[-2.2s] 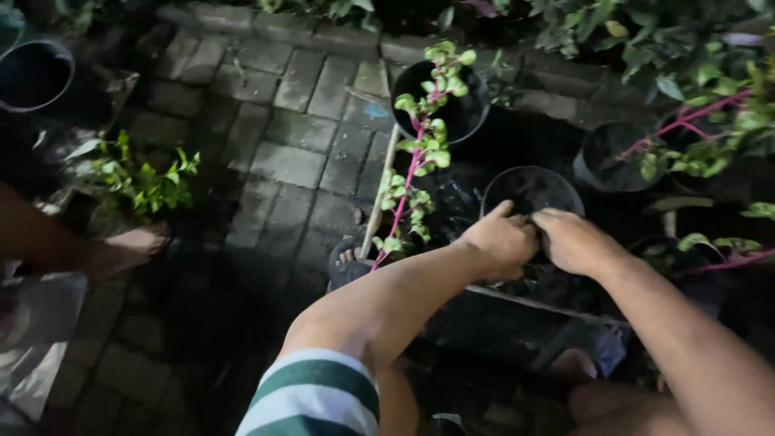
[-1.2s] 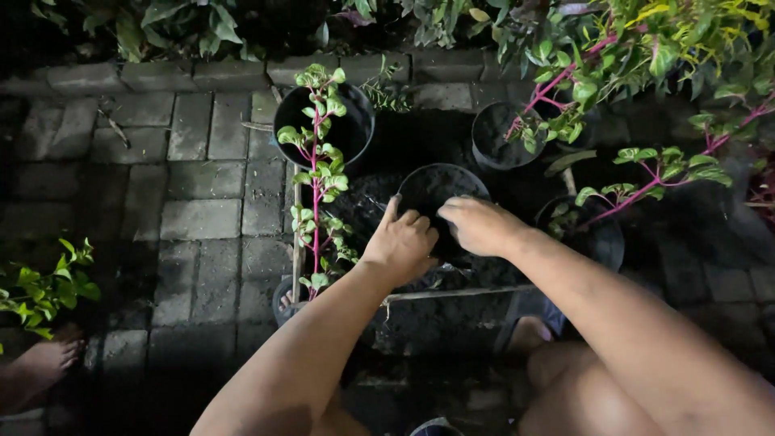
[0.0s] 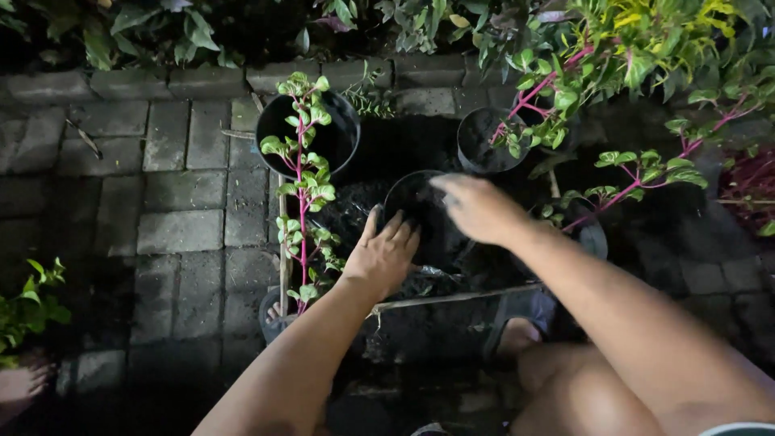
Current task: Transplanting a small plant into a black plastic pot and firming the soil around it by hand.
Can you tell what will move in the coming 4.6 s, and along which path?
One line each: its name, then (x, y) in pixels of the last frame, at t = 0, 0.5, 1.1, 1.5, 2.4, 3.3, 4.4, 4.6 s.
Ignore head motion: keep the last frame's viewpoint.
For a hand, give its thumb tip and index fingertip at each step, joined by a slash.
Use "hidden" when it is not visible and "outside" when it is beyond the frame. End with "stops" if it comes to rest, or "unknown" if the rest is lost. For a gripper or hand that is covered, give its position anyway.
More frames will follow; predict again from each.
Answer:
right hand: (449, 200)/(434, 182) (448, 212)/(448, 197) (470, 190)/(470, 184) (486, 175)/(491, 167) (453, 239)/(450, 233) (424, 204)/(418, 191) (433, 282)/(435, 244) (433, 279)/(434, 242)

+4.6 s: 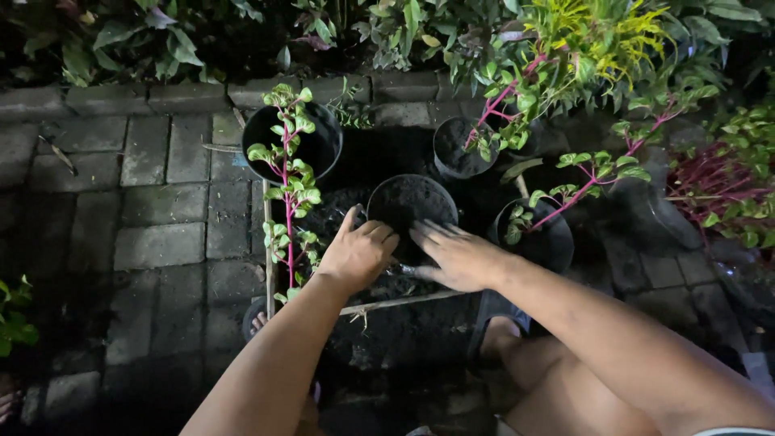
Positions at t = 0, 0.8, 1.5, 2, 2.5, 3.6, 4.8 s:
black plastic pot filled with soil: (412, 218) (416, 221) (407, 221) (396, 227) (386, 229) stops
left hand: (394, 263)/(394, 239) (383, 235)/(365, 236) (372, 241)/(360, 245) (354, 263)/(349, 257) (350, 258)/(337, 265) (417, 275)/(397, 227) (406, 275)/(396, 230)
right hand: (415, 272)/(415, 239) (460, 219)/(467, 221) (453, 215)/(453, 215) (441, 217)/(442, 218) (429, 217)/(427, 213) (441, 230)/(422, 207) (437, 232)/(423, 203)

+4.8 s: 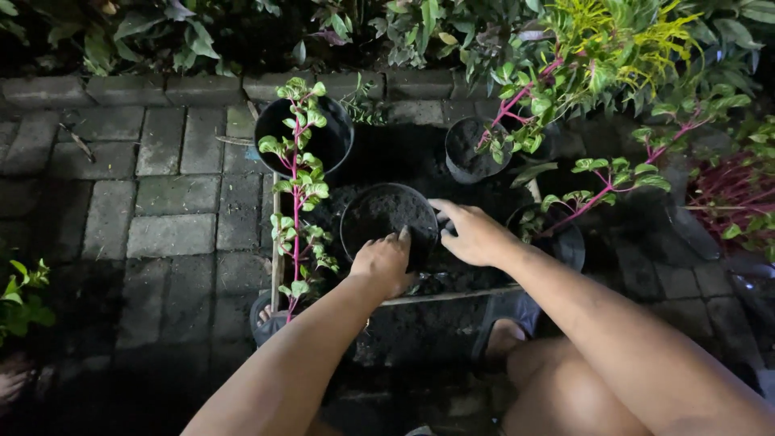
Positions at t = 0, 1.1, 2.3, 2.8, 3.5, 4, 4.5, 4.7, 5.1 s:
left hand: (412, 275)/(405, 229) (377, 285)/(378, 257) (376, 270)/(380, 262) (376, 274)/(381, 261) (412, 275)/(402, 239) (400, 269)/(401, 248) (398, 272)/(401, 243) (398, 276)/(400, 242) (393, 284)/(395, 247)
right hand: (446, 233)/(432, 203) (408, 277)/(397, 247) (393, 230)/(393, 180) (395, 229)/(392, 181) (445, 259)/(422, 231) (436, 248)/(413, 238) (431, 249)/(418, 243) (430, 247)/(416, 242) (436, 252)/(416, 241)

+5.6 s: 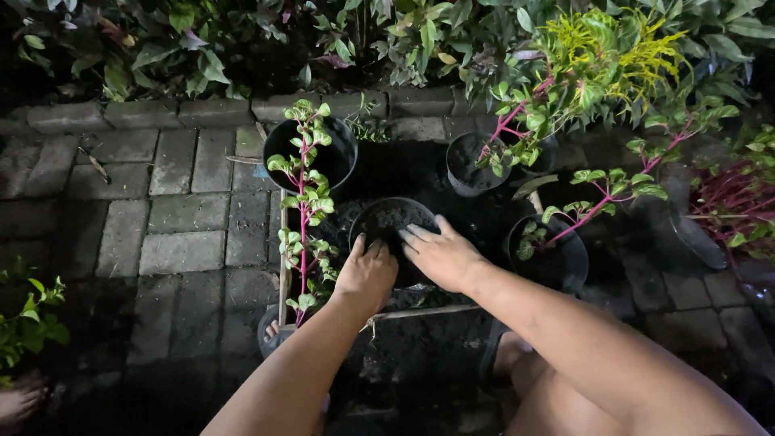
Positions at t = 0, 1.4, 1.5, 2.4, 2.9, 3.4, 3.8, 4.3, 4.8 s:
left hand: (385, 284)/(388, 262) (386, 306)/(383, 236) (385, 303)/(382, 235) (377, 298)/(390, 232) (379, 301)/(388, 241) (374, 300)/(378, 253) (377, 298)/(385, 241) (373, 299)/(379, 255) (391, 322)/(401, 278)
right hand: (424, 258)/(406, 248) (410, 246)/(385, 222) (402, 245)/(375, 221) (417, 251)/(398, 224) (400, 248)/(394, 220) (385, 250)/(377, 222) (400, 253)/(393, 225) (426, 281)/(422, 245) (423, 308)/(413, 266)

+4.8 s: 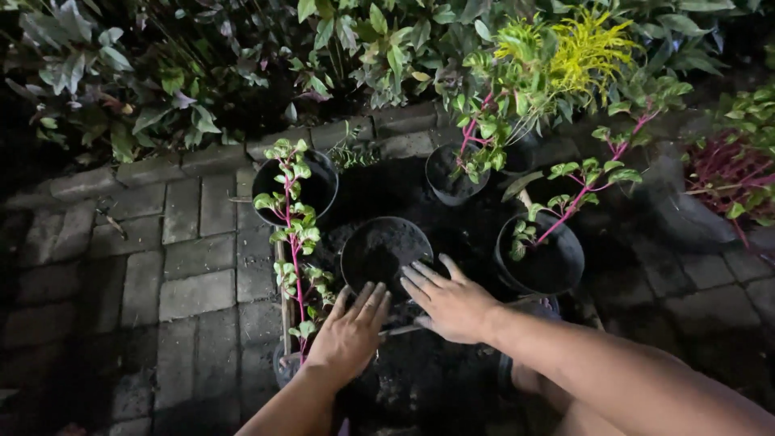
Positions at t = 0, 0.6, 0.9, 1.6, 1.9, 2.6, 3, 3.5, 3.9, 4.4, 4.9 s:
left hand: (388, 337)/(390, 293) (378, 330)/(382, 281) (376, 324)/(371, 282) (345, 280)/(351, 279) (372, 274)/(362, 269) (395, 316)/(392, 293) (380, 305)/(381, 290) (381, 307)/(379, 293) (382, 307)/(381, 290) (389, 301)/(397, 278) (336, 342)/(343, 302)
right hand: (416, 320)/(402, 280) (398, 291)/(397, 252) (391, 286)/(395, 247) (431, 236)/(426, 226) (410, 244)/(407, 243) (432, 302)/(401, 274) (400, 282)/(398, 279) (396, 281)/(402, 282) (397, 281)/(396, 279) (416, 267)/(400, 262) (355, 301)/(345, 292)

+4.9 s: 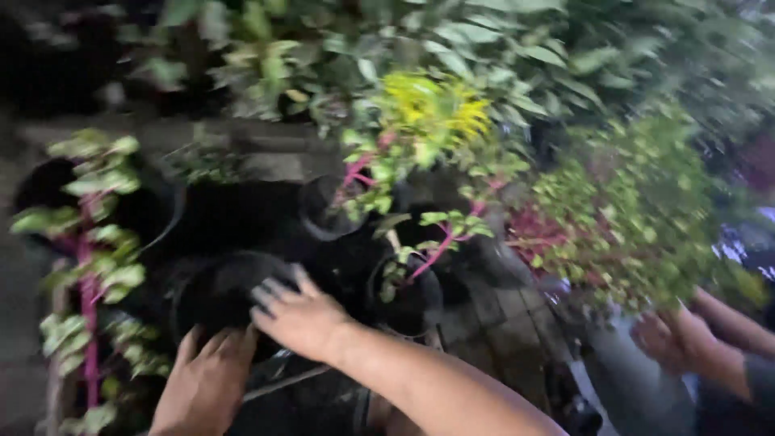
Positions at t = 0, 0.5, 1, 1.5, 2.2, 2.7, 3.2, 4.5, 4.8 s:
left hand: (239, 375)/(254, 326) (311, 333)/(314, 305) (306, 340)/(312, 307) (309, 341)/(312, 309) (311, 337)/(320, 305) (318, 340)/(307, 304) (285, 285)/(288, 272) (304, 329)/(317, 322) (321, 352)/(315, 321)
right hand: (270, 326)/(259, 314) (344, 301)/(323, 291) (349, 307)/(330, 296) (345, 286)/(343, 275) (335, 256)/(339, 260) (362, 243)/(357, 233) (335, 310)/(337, 306) (343, 274)/(341, 262) (346, 333)/(334, 303)

